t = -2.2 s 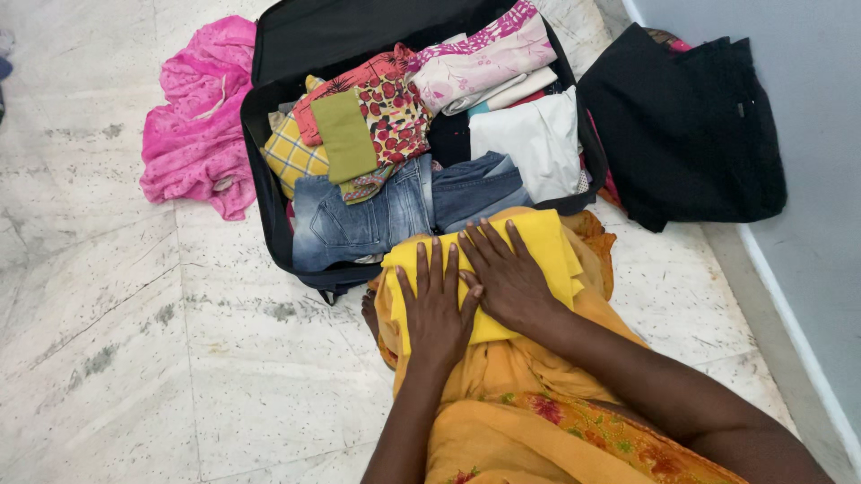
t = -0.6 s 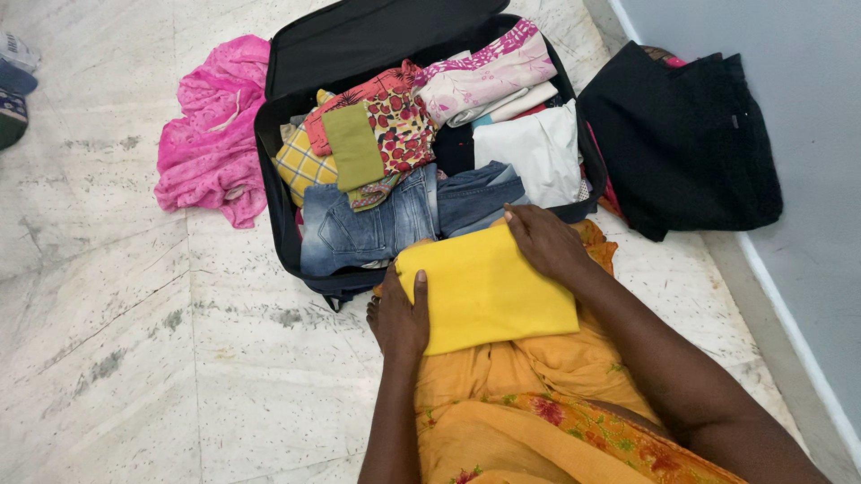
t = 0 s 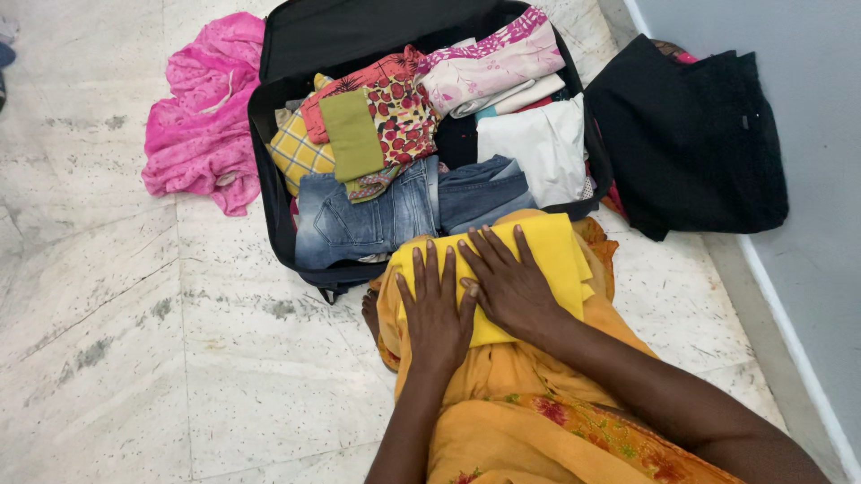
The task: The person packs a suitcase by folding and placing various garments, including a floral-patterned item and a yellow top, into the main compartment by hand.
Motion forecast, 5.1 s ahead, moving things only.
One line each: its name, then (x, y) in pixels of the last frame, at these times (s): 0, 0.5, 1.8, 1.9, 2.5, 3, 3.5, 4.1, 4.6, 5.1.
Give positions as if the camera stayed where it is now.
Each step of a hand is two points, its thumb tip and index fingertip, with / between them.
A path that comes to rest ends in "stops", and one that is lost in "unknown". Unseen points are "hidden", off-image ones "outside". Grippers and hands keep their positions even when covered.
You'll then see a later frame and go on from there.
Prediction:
left hand: (475, 285)/(447, 246) (450, 264)/(420, 236) (466, 267)/(440, 236) (459, 263)/(431, 234) (447, 261)/(406, 236) (474, 280)/(445, 242) (470, 269)/(436, 238) stops
right hand: (468, 281)/(466, 239) (494, 231)/(496, 206) (483, 240)/(487, 211) (487, 233)/(492, 208) (497, 224)/(503, 202) (477, 260)/(477, 224) (481, 250)/(480, 219) stops

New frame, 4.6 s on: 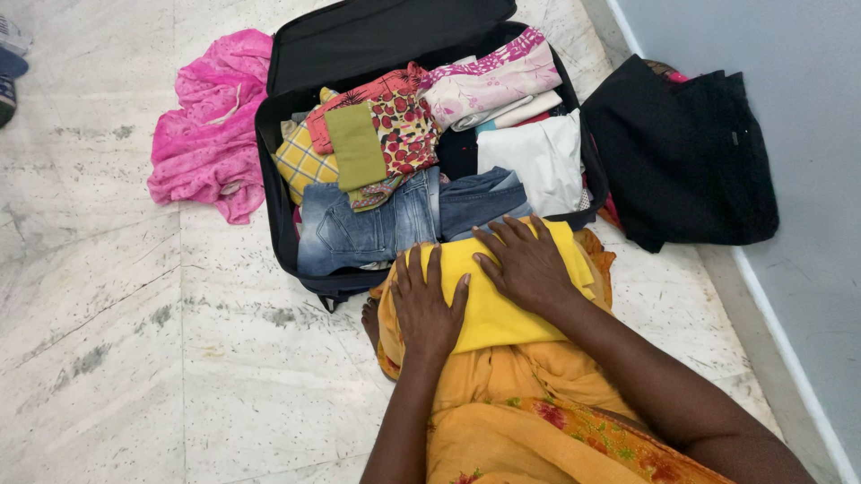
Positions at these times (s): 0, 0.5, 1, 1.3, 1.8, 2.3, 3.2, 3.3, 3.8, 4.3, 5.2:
folded yellow garment: (490, 289) (489, 289) (489, 288) (490, 288) (493, 289) (491, 291) (486, 287) (484, 283) (504, 281) (513, 250) (524, 250)
left hand: (467, 276)/(435, 248) (466, 275)/(434, 248) (466, 275)/(435, 248) (466, 276)/(434, 247) (435, 277)/(393, 251) (482, 291)/(452, 253) (430, 264)/(385, 244) (444, 264)/(398, 236) (496, 274)/(459, 237) (450, 239)/(418, 218) (476, 234)/(420, 223)
right hand: (479, 260)/(479, 228) (479, 259)/(479, 227) (478, 259)/(479, 228) (478, 259)/(478, 226) (516, 225)/(522, 200) (471, 281)/(468, 244) (512, 220)/(522, 201) (505, 229)/(513, 196) (487, 256)/(478, 223) (556, 181)/(556, 182) (545, 200)/(557, 187)

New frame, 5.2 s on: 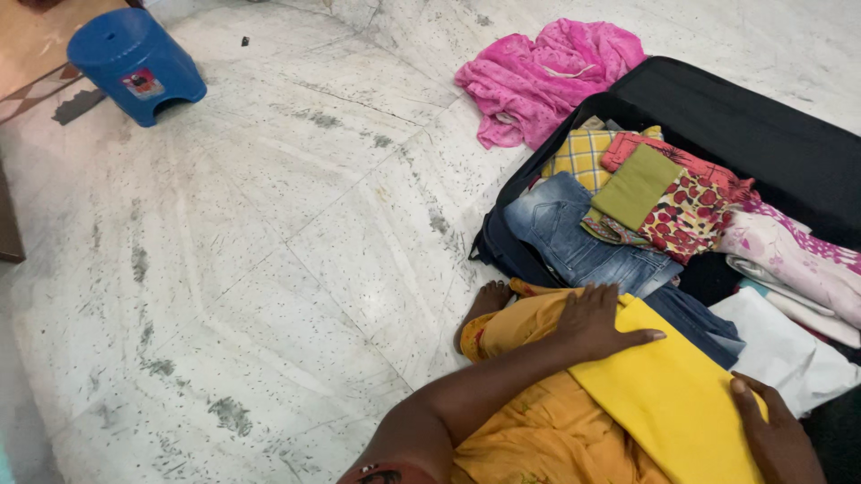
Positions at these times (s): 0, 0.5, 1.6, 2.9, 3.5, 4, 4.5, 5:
folded yellow garment: (666, 390) (729, 407) (733, 249) (700, 272) (731, 260) (671, 266) stops
left hand: (658, 340)/(612, 281) (692, 318)/(676, 275) (641, 209)/(641, 207) (627, 234)/(624, 228) (629, 258)/(644, 236) (610, 266)/(604, 249) (618, 274)/(613, 254) (619, 283)/(615, 267)
right hand: (731, 381)/(742, 383) (781, 444)/(836, 433) (717, 328)/(718, 297) (750, 298)/(752, 282) (816, 296)/(812, 272) (764, 327)/(777, 314) outside outside

